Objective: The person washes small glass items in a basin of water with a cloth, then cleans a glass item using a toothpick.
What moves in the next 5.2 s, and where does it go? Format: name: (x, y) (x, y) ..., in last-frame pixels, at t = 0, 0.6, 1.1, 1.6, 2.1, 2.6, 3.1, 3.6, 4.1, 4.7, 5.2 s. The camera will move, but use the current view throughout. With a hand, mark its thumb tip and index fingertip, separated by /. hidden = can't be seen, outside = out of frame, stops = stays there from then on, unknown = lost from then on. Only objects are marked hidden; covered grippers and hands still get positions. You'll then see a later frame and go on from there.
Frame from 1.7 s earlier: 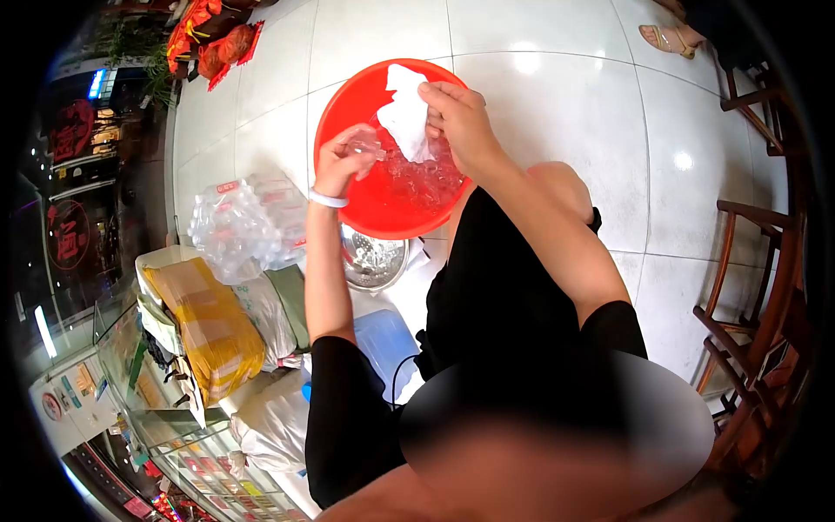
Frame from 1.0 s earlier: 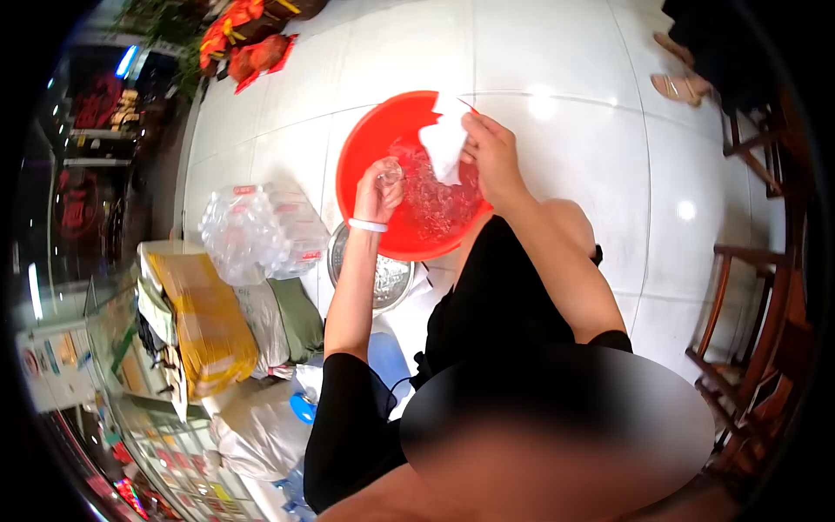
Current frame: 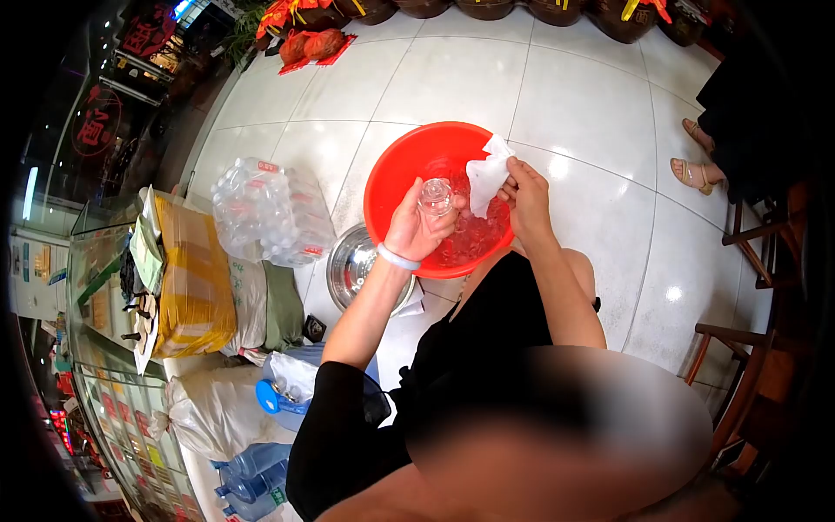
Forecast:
white cloth: (488, 176) (486, 176) (485, 175) (481, 176) (476, 174) (470, 168) (465, 212) (458, 179) (476, 186) (494, 167) (493, 164)
small clear glass cup: (436, 197) (439, 196) (439, 197) (439, 194) (448, 192) (458, 193) (444, 188) (446, 197) (430, 200) stops
left hand: (418, 180)/(451, 186) (422, 188)/(440, 176) (425, 198)/(436, 172) (421, 192)/(446, 180) (427, 186)/(458, 187) (436, 188)/(456, 183) (458, 198)/(439, 172) (451, 212)/(441, 180) (418, 207)/(432, 184) (443, 213)/(439, 205) (444, 215)/(439, 213)
right hand: (512, 159)/(503, 167) (510, 159)/(502, 166) (509, 159)/(503, 169) (503, 162)/(495, 169) (498, 163)/(488, 169) (486, 170)/(480, 181) (477, 183)/(477, 195) (471, 180)/(467, 184) (497, 167)/(492, 180) (521, 152)/(510, 157) (518, 153)/(507, 157)

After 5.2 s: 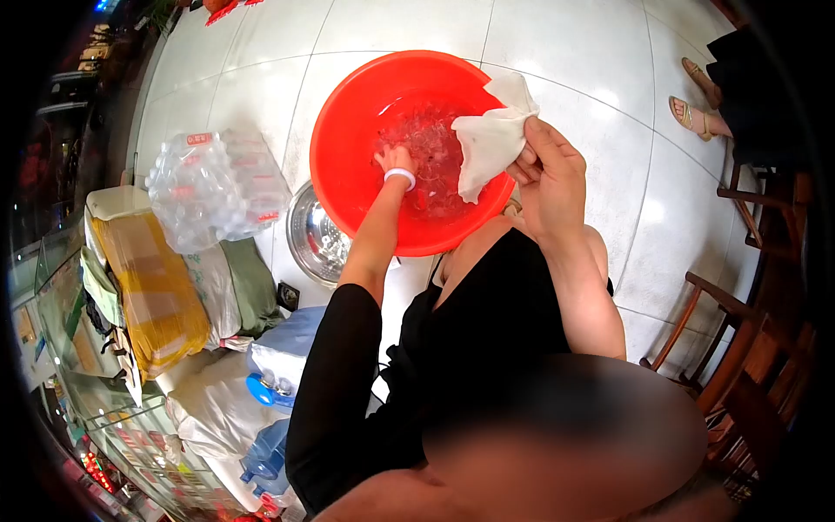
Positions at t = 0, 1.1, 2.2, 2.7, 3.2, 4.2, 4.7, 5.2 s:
white cloth: (493, 136) (491, 139) (505, 149) (517, 147) (510, 147) (502, 161) (486, 162) (489, 165)
small clear glass cup: (391, 147) (395, 148) (418, 167) (424, 172) (396, 187) (409, 168) (401, 185) hidden
left hand: (412, 161)/(405, 159) (412, 161)/(411, 150) (413, 162)/(419, 152) (421, 177)/(422, 166) (405, 193)/(398, 176) (413, 177)/(419, 164) (413, 195)/(418, 184) (388, 201)/(385, 189)
right hand: (533, 122)/(515, 125) (533, 122)/(516, 134) (539, 123)/(527, 132) (547, 124)/(530, 131) (537, 130)/(522, 136) (527, 129)/(514, 144) (506, 132)/(505, 161) (516, 132)/(511, 158)

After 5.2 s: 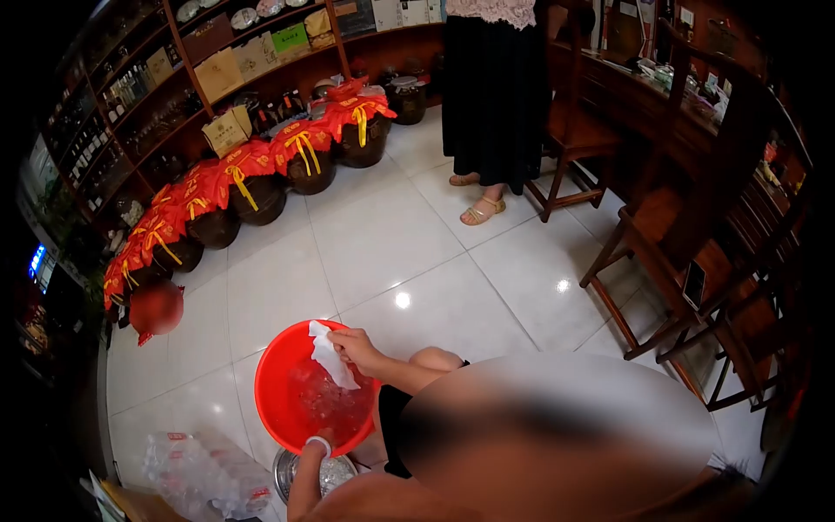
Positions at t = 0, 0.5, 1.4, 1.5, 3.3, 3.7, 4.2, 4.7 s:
white cloth: (330, 356) (327, 350) (320, 355) (321, 355) (316, 363) (319, 369) (320, 357) (321, 346)
small clear glass cup: hidden hidden hidden (327, 402) (294, 408) (297, 487) hidden hidden
left hand: (331, 432)/(325, 427) (330, 419)/(327, 410) (343, 419)/(339, 416) (336, 415)/(330, 414) (296, 407)/(292, 400) (307, 480)/(301, 486) (323, 466)/(313, 469) (284, 459)/(284, 458)

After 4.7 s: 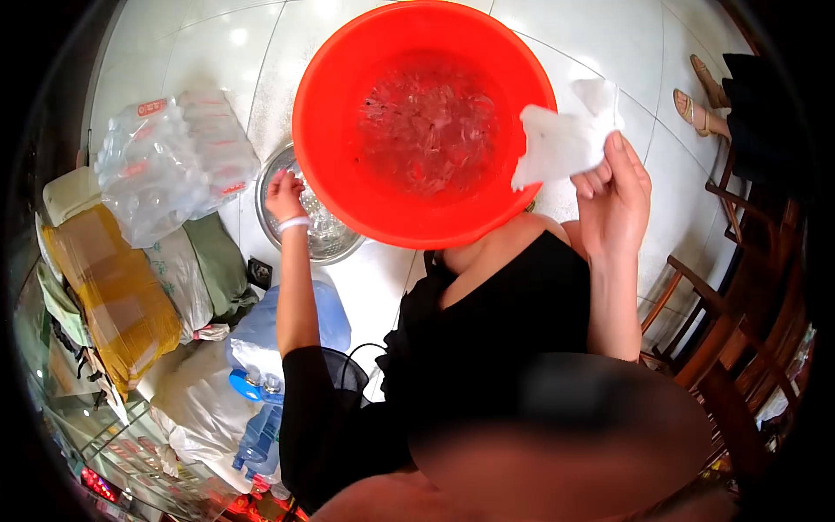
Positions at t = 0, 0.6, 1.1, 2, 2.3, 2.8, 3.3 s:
white cloth: (565, 140) (598, 158) (672, 182) (658, 137) (633, 140) (595, 159) (599, 148)
small clear glass cup: hidden hidden hidden hidden (437, 119) (431, 152) (402, 147)
left hand: (290, 176)/(290, 172) (341, 434)/(340, 434) (455, 135)/(471, 121) (470, 124)/(473, 114) (447, 133)/(455, 108) (413, 133)/(446, 141) (404, 166)/(391, 151)
right hand: (617, 137)/(597, 145) (641, 146)/(629, 163) (707, 185)/(694, 200) (691, 150)/(684, 173) (671, 139)/(660, 155) (633, 135)/(623, 156) (645, 131)/(617, 118)

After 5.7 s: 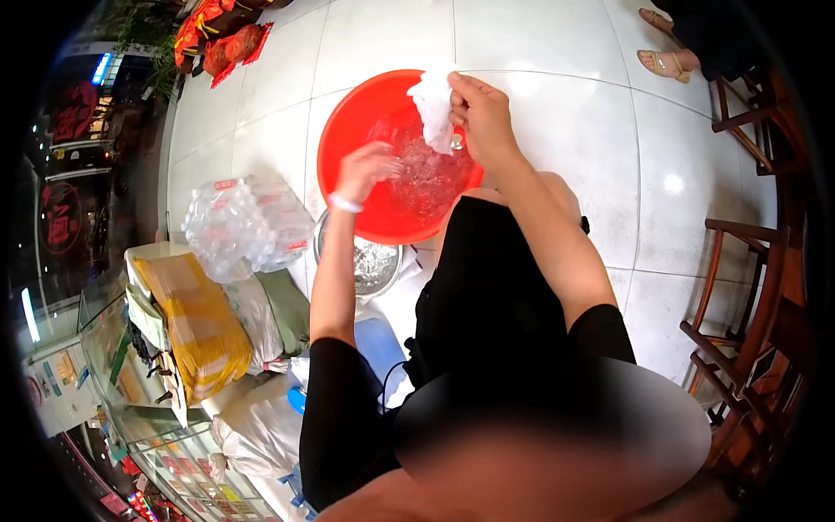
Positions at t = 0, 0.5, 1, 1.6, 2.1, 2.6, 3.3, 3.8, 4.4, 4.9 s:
white cloth: (434, 107) (430, 113) (428, 114) (421, 116) (424, 116) (415, 107) (445, 119) (476, 144) (456, 157) (456, 157)
small clear glass cup: (388, 163) (390, 167) (392, 170) (368, 162) (364, 159) (391, 171) (396, 165) hidden hidden hidden
thin toothpick: hidden hidden hidden hidden hidden hidden hidden hidden (462, 112) (412, 107)
left hand: (387, 160)/(392, 151) (406, 210)/(401, 193) (403, 174)/(400, 173) (350, 149)/(380, 152) (366, 157)/(379, 150) (402, 187)/(398, 168) (411, 174)/(399, 161) (407, 173)/(401, 164) stops
right hand: (451, 79)/(450, 91) (447, 84)/(444, 97) (448, 86)/(445, 99) (449, 85)/(448, 100) (451, 86)/(452, 101) (439, 81)/(436, 95) (475, 93)/(479, 106) (504, 146)/(506, 149) (477, 110)/(469, 114) (420, 117)/(415, 118)

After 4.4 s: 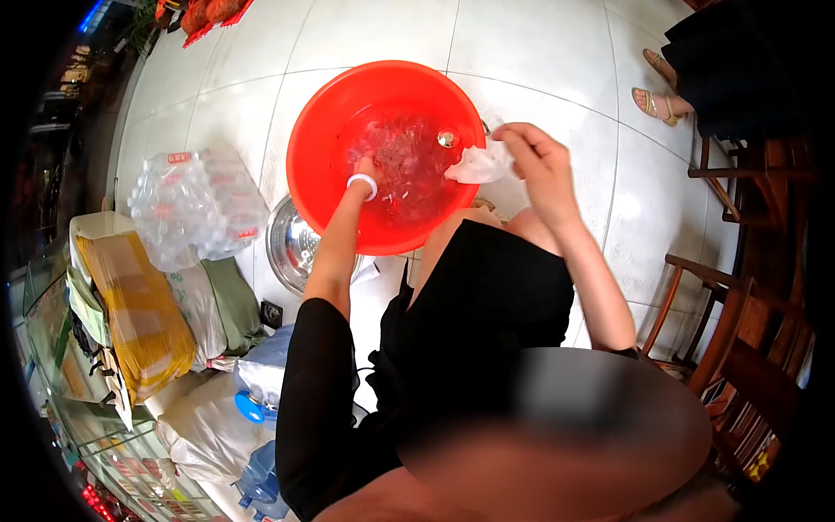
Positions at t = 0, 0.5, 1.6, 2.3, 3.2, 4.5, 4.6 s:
small clear glass cup: hidden hidden (394, 143) (398, 141) (381, 130) stops
thin toothpick: (491, 133) (432, 113) (393, 126) (392, 130) (398, 130) (389, 129) (391, 128)
left hand: (389, 178)/(379, 159) (382, 174)/(375, 165) (395, 153)/(398, 133) (396, 150)/(400, 137) (391, 139)/(383, 119) stops
right hand: (509, 136)/(497, 137) (441, 127)/(432, 127) (397, 122)/(396, 120) (396, 129)/(395, 126) (404, 131)/(408, 131) (397, 127)/(396, 130) (397, 127)/(396, 130)

